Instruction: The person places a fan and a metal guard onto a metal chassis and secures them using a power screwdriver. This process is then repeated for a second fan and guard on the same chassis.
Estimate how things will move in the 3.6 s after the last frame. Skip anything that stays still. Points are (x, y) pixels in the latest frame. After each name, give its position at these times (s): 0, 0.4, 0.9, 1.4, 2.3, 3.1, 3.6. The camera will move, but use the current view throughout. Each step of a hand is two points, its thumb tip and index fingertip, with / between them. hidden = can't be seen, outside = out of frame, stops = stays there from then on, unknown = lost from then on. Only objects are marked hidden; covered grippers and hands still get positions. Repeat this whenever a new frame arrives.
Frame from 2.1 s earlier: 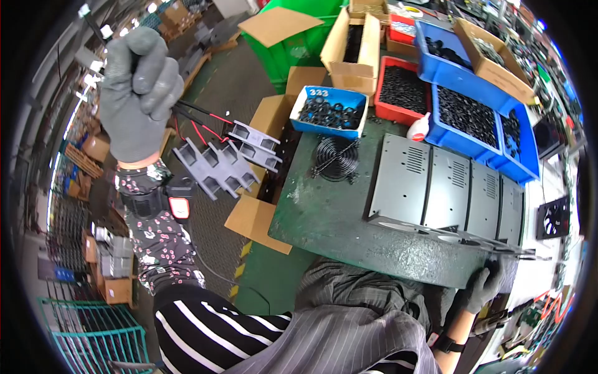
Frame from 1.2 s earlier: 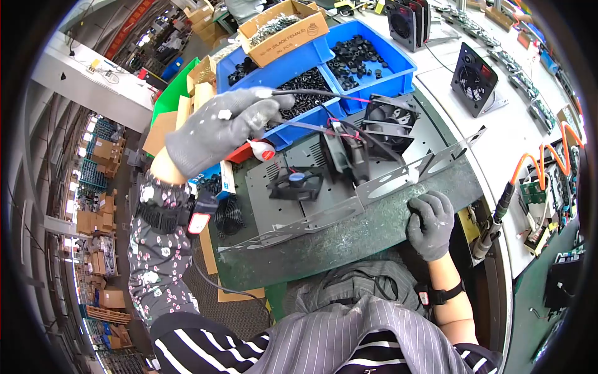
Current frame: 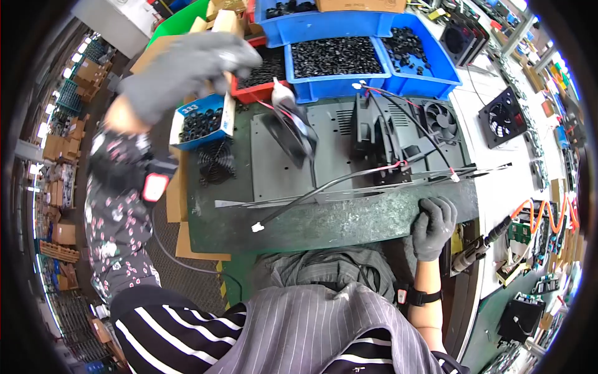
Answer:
black wired cooling fan: (292, 133) (128, 165) hidden hidden hidden hidden hidden
left hand: (243, 53)/(250, 62) (95, 144)/(103, 140) (177, 200)/(178, 200) (154, 167)/(155, 155) (349, 73)/(339, 68) (339, 74)/(334, 71) (304, 40)/(313, 39)
right hand: (426, 213)/(427, 202) (423, 212)/(424, 201) (427, 211)/(430, 199) (427, 213)/(428, 205) (426, 218)/(430, 207) (425, 221)/(431, 210) (425, 220)/(430, 218)

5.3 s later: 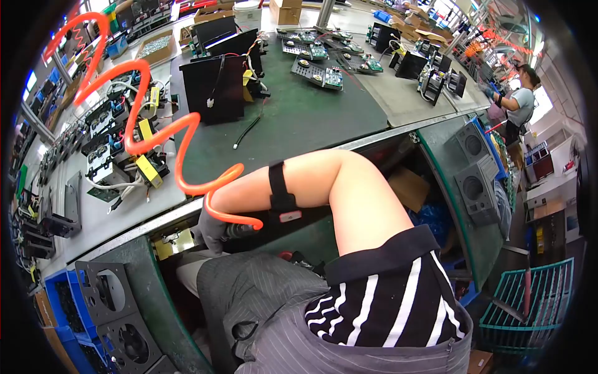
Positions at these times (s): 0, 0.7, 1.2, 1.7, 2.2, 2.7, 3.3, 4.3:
power screwdriver with orange hose: (234, 230) (223, 258) (214, 301) (224, 315) (178, 281) (181, 261) (223, 214) (191, 276)
left hand: outside/(176, 371) (170, 370)/(176, 367) (160, 355)/(157, 340) (156, 351)/(160, 338) (177, 340)/(186, 338) (207, 308)/(193, 300) outside unknown
right hand: (229, 247)/(236, 243) (218, 289)/(199, 281) (210, 327)/(208, 319) (227, 345)/(213, 333) (167, 308)/(166, 308) (171, 269)/(159, 288) (248, 204)/(230, 220) (180, 326)/(172, 332)

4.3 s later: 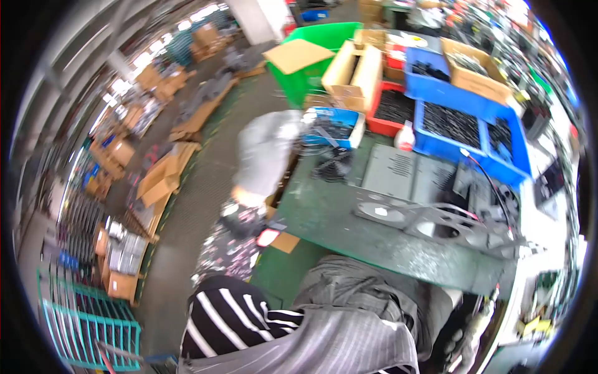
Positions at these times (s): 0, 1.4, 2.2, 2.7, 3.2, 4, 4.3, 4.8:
black wired cooling fan: (505, 201) (505, 201) (505, 201) (499, 220) (527, 202) (512, 242) stops
round black wire fan guard: (320, 138) (506, 268) (529, 259) (526, 254) stops
power screwdriver with orange hose: (475, 332) (506, 330) (515, 315) (512, 312) (509, 313) (516, 309) stops
left hand: (294, 123)/(296, 119) (499, 279)/(489, 272) (536, 237)/(533, 227) (520, 218)/(519, 216) (541, 183)/(543, 183) (530, 229)/(517, 214) (531, 242)/(516, 238) (533, 237)/(518, 234)
right hand: (464, 300)/(460, 278) (502, 346)/(498, 326) (511, 330)/(507, 310) (508, 331)/(503, 306) (507, 332)/(501, 306) (515, 327)/(507, 303) (514, 329)/(506, 311) (516, 327)/(505, 311)

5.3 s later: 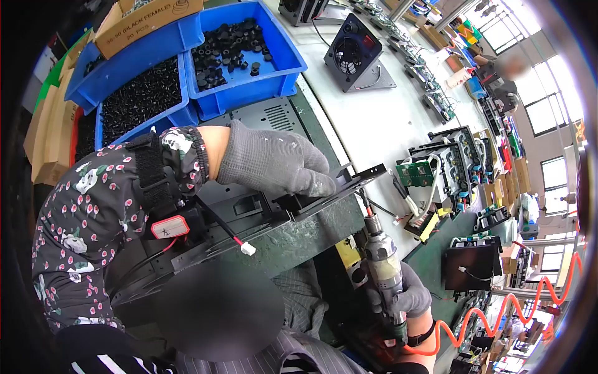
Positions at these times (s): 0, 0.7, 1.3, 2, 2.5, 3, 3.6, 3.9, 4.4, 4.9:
round black wire fan guard: (344, 192) (338, 192) (338, 192) (338, 192) (338, 192) (338, 192) (342, 201) (354, 221) (387, 261) (334, 201)
power screwdriver with orange hose: (384, 269) (358, 288) (348, 295) (343, 333) (340, 333) (339, 331) (355, 311) (350, 309) (345, 301) (352, 303)
left hand: (332, 192)/(315, 187) (318, 116)/(269, 138) (223, 301)/(236, 289) (291, 261)/(305, 247) (281, 262)/(295, 254) (297, 260)/(291, 261) (300, 242)/(306, 206) (302, 253)/(306, 209) (300, 356)/(281, 307) (312, 256)/(297, 212)
right hand: (396, 306)/(366, 268) (358, 310)/(342, 278) (348, 314)/(331, 283) (342, 364)/(327, 322) (338, 363)/(325, 327) (340, 362)/(328, 329) (357, 339)/(337, 297) (352, 344)/(334, 295) (344, 335)/(330, 297) (354, 335)/(337, 292)

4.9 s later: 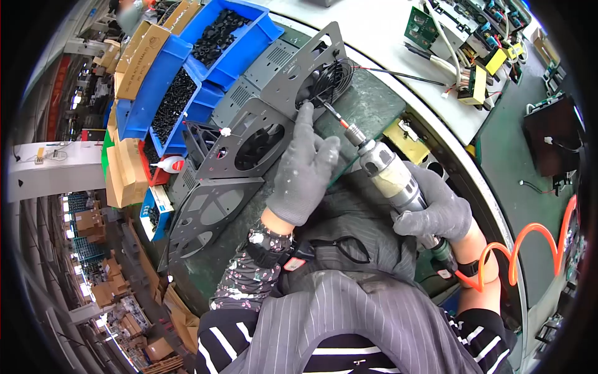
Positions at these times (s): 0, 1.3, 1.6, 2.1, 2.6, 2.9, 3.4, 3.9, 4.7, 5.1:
round black wire fan guard: (329, 82) (319, 89) stops
power screwdriver with orange hose: (394, 185) (398, 142) (389, 193) (378, 188) (373, 183) (368, 182) (390, 220) (381, 221) (372, 237) (378, 225)
left hand: (334, 143)/(306, 110) (248, 89)/(246, 66) (285, 78)/(280, 75) (261, 77)/(272, 61) (281, 87)/(285, 66) (267, 91)/(261, 85) (264, 233)/(291, 212) (294, 198)/(307, 186) (286, 164)/(309, 164) (312, 176)/(322, 179)
right hand: (399, 226)/(381, 180) (398, 203)/(375, 123) (393, 234)/(371, 185) (379, 224)/(363, 170) (389, 217)/(359, 179) (379, 202)/(353, 180) (376, 246)/(365, 204) (365, 242)/(366, 210) (369, 277)/(360, 228) (375, 264)/(365, 219)

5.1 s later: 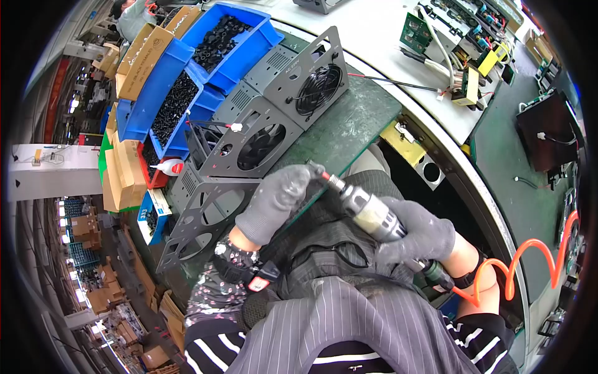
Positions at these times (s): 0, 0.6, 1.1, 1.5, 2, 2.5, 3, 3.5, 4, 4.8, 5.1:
power screwdriver with orange hose: (378, 221) (367, 179) (367, 179) (374, 188) (382, 209) (380, 210) (379, 227) (384, 225) (419, 164) (413, 145) (410, 145)
left hand: (314, 173)/(323, 178) (305, 84)/(265, 98) (311, 86)/(265, 103) (314, 90)/(265, 108) (305, 212)/(320, 199) (292, 172)/(304, 161) (297, 159)/(314, 156) (311, 156)/(325, 163) (301, 159)/(291, 138) (311, 83)/(291, 84) (315, 82)/(287, 89)
right hand: (378, 259)/(365, 217) (364, 207)/(362, 184) (365, 199)/(356, 181) (364, 208)/(358, 186) (376, 233)/(372, 208) (375, 239)/(371, 211) (378, 266)/(365, 224) (386, 262)/(373, 225) (413, 192)/(402, 159) (413, 158)/(400, 150) (404, 165)/(395, 148)

